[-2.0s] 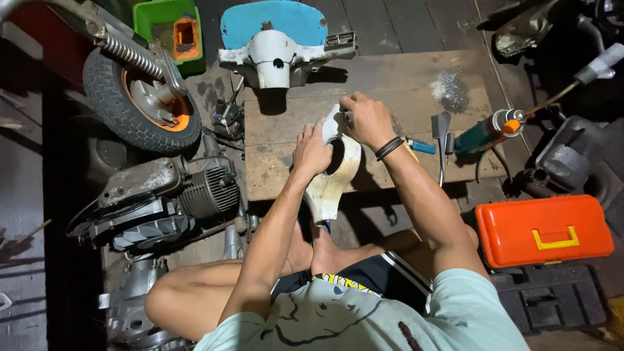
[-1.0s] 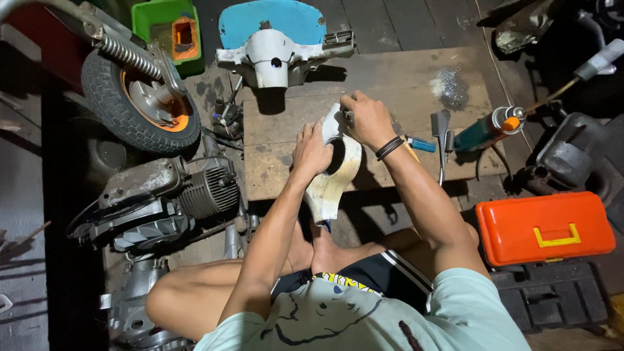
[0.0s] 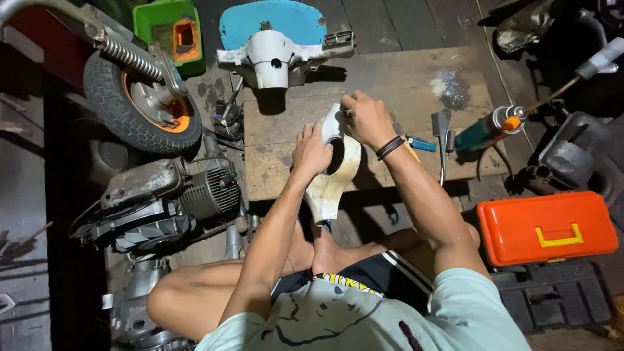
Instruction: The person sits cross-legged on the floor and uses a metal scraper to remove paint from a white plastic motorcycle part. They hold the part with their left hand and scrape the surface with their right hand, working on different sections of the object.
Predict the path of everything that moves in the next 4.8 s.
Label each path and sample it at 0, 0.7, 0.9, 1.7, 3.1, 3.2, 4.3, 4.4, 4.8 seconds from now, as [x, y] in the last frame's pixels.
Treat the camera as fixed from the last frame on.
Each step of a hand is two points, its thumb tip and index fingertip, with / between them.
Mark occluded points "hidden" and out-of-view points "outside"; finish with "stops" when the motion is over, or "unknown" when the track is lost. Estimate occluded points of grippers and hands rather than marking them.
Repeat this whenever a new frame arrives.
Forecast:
small metal scraper: [348, 113] [347, 116] [349, 118] [346, 120] [349, 118] [349, 119] [351, 118] [353, 119] [355, 124]
right hand: [349, 122]/[345, 108] [347, 119]/[344, 110] [347, 120]/[346, 109] [346, 116]/[347, 115] [342, 121]/[348, 117] [343, 125]/[348, 118] [350, 115]/[353, 110] [351, 119]/[355, 110] [353, 127]/[353, 118]

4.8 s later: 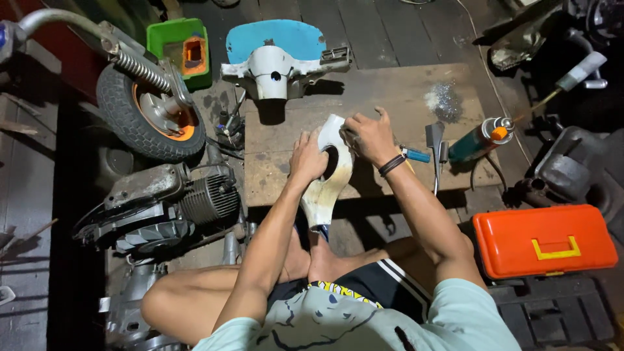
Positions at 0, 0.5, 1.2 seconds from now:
right hand: [347, 135]/[348, 127] [344, 125]/[347, 122] [339, 122]/[343, 122]

